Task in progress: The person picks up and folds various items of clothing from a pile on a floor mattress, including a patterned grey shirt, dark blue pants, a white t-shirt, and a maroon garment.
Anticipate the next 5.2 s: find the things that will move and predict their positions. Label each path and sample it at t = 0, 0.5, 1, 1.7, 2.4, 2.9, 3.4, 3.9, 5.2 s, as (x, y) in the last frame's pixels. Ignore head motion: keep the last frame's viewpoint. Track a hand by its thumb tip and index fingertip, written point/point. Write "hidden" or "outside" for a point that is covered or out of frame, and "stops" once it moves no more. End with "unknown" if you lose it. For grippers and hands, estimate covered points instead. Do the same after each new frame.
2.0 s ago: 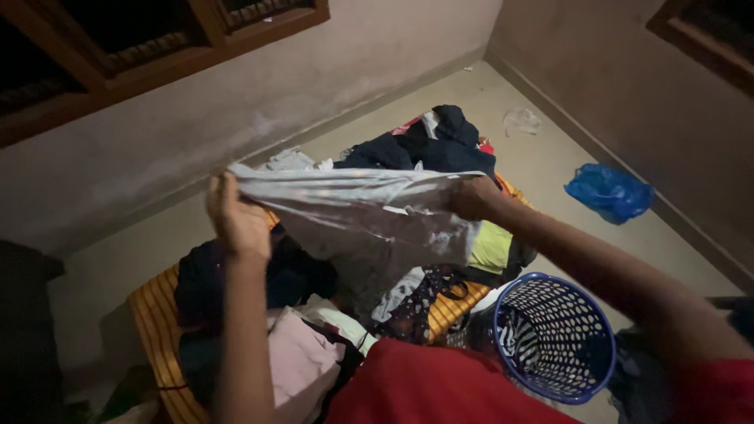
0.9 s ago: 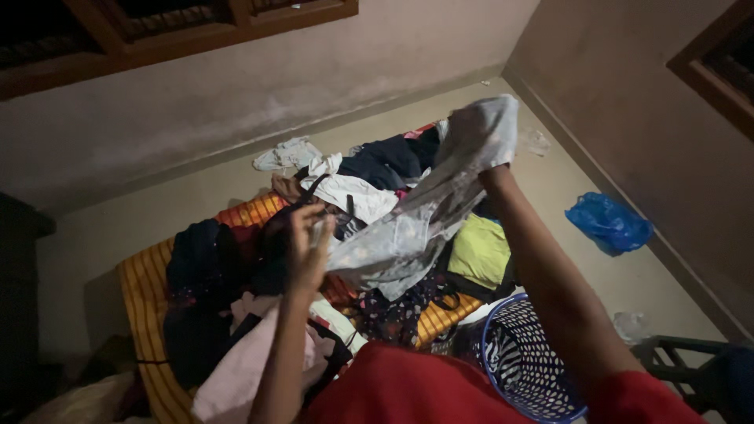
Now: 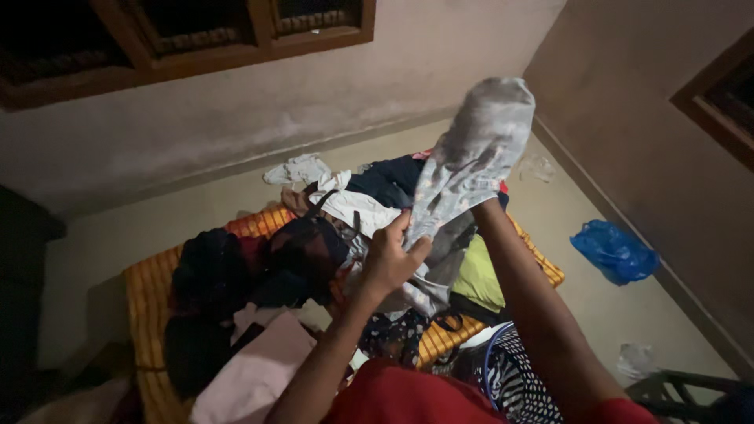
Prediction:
grey patterned shirt: (459, 177) (453, 217) (413, 226) (415, 225) (402, 203) (462, 142) (466, 141) (471, 139) (478, 138)
left hand: (427, 234)/(425, 217) (452, 354)/(434, 310) (413, 120)/(349, 57) (409, 110)/(404, 107) (380, 70)/(364, 85) (349, 53)/(334, 53) unknown
right hand: (452, 132)/(453, 116) (444, 135)/(447, 116) (404, 186)/(403, 175) (412, 204)/(401, 199) (471, 207)/(466, 202) (629, 61)/(630, 59) unknown

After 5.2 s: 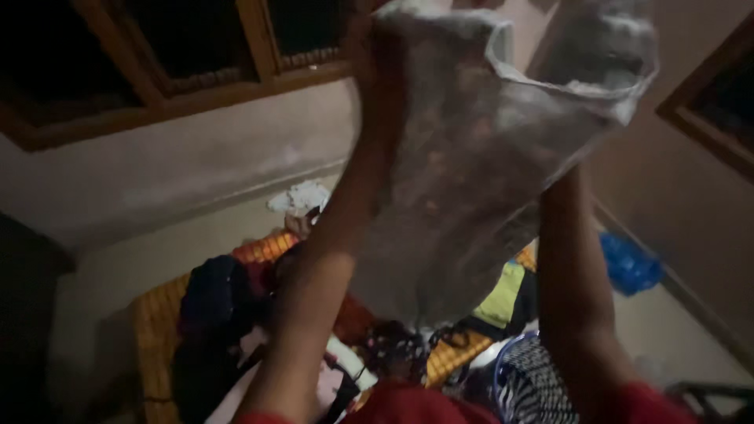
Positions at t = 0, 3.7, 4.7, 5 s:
grey patterned shirt: (471, 165) (398, 195) (394, 280) (397, 340)
left hand: (393, 63)/(390, 41) (340, 5)/(336, 5) (309, 174)/(315, 160) (318, 211)/(315, 179)
right hand: (515, 126)/(520, 107) (435, 374)/(428, 373) (498, 362)/(479, 360) (535, 366)/(522, 354)

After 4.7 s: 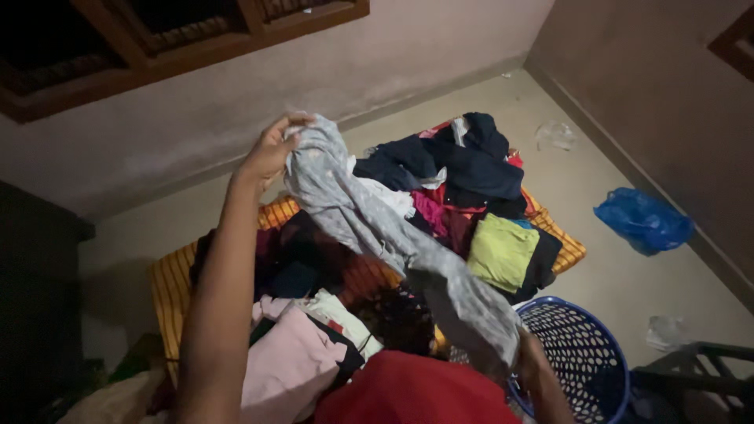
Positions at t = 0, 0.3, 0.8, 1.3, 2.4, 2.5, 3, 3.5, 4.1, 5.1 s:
grey patterned shirt: (401, 241) (405, 301) (390, 297) (442, 266) (414, 243) (419, 244) (418, 249) (413, 241) (390, 234) (384, 273)
left hand: (304, 134)/(309, 119) (316, 174)/(312, 140) (307, 212)/(300, 151) (396, 239)/(399, 168) (405, 200)/(408, 182) (405, 201)/(408, 185) (411, 207)/(398, 201) (394, 192)/(389, 189) (363, 183)/(357, 175) (328, 231)/(330, 227)
right hand: (511, 318)/(492, 317) (548, 323)/(536, 311) (552, 348)/(541, 347) (529, 274)/(525, 266) (408, 259)/(462, 172) (409, 244)/(469, 179) (471, 226)/(473, 198) (386, 297)/(456, 247) (384, 308)/(412, 271) (507, 265)/(507, 257)

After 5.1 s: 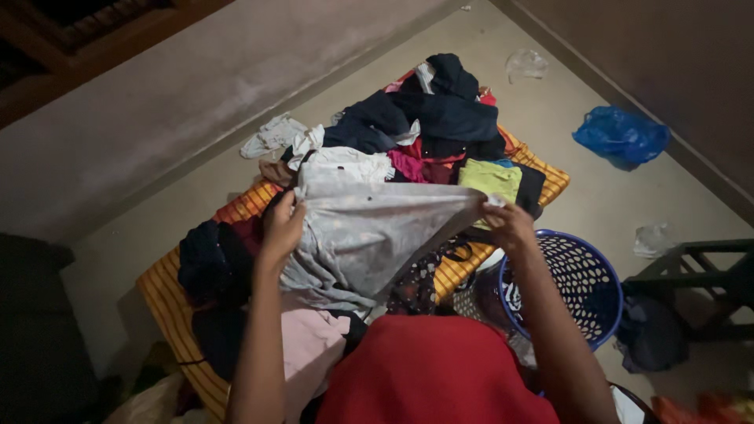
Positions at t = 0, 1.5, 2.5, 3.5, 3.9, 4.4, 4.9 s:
grey patterned shirt: (371, 236) (403, 249) (422, 245) (379, 163) (380, 146) (395, 220) (386, 220)
left hand: (304, 203)/(307, 198) (393, 240)/(400, 210) (237, 209)/(232, 188) (352, 148)/(354, 122) (339, 104)/(338, 85) (344, 178)/(340, 174) (357, 189)/(339, 166)
right hand: (492, 206)/(492, 197) (412, 202)/(411, 204) (674, 132)/(653, 120) (431, 182)/(469, 111) (411, 196)/(406, 178) (399, 177)/(393, 168) (419, 190)/(439, 158)

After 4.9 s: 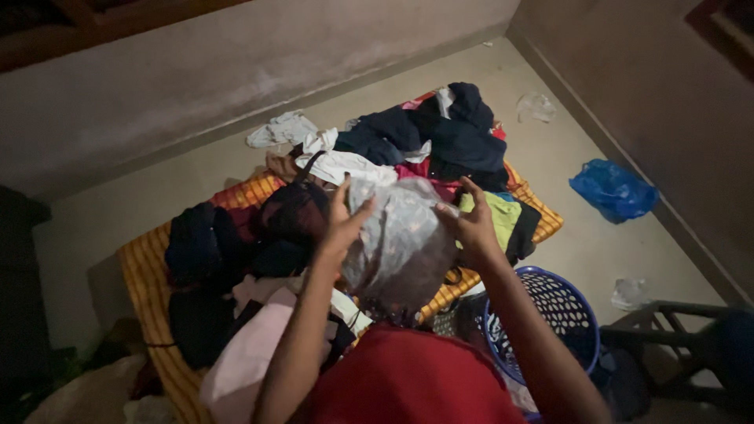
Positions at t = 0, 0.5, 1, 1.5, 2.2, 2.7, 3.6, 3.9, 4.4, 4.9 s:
grey patterned shirt: (398, 236) (400, 224) (411, 215) (402, 244) (372, 198) (280, 255) (269, 340) (262, 340) (285, 334) (283, 331)
left hand: (375, 201)/(359, 176) (371, 179)/(376, 173) (364, 199)/(377, 172) (354, 173)/(370, 167) (322, 245)/(334, 234) (225, 333)/(234, 313) (270, 366)/(265, 359) (230, 379)/(191, 393) (270, 364)/(224, 360) (262, 358)/(219, 356)
right hand: (437, 211)/(458, 183) (453, 189)/(447, 183) (464, 193)/(459, 169) (461, 175)/(437, 179) (394, 185)/(372, 187) (277, 254)/(250, 228) (205, 356)/(169, 347) (242, 374)/(203, 369) (270, 378)/(222, 359) (269, 376)/(220, 354)

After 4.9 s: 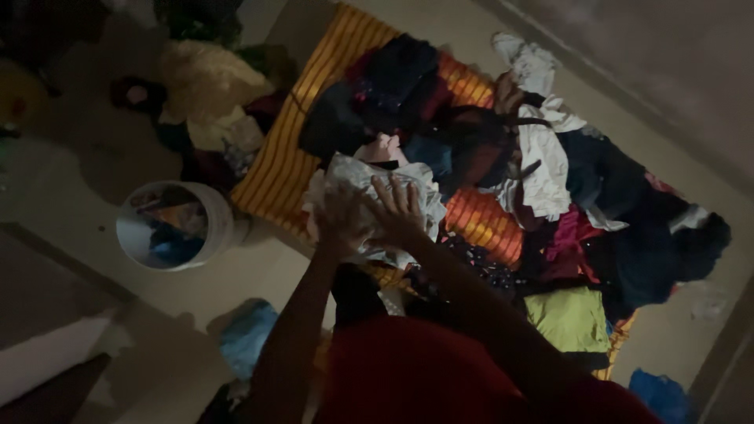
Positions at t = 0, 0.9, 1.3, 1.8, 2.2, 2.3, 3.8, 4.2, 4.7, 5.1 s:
dark blue pants: (636, 236) (636, 236) (636, 236) (636, 236) (636, 236) outside outside outside hidden hidden
left hand: (369, 224)/(353, 190) (486, 303)/(496, 292) (489, 347)/(492, 339) (519, 315)/(517, 307) (557, 294)/(556, 285) (564, 293)/(562, 282) (679, 286)/(699, 310) outside outside outside/(595, 409)
right hand: (366, 247)/(363, 195) (499, 379)/(507, 379) (523, 388)/(532, 391) (562, 338)/(573, 338) (642, 269)/(689, 262) (644, 255)/(679, 251) (687, 328)/(720, 339) outside outside outside

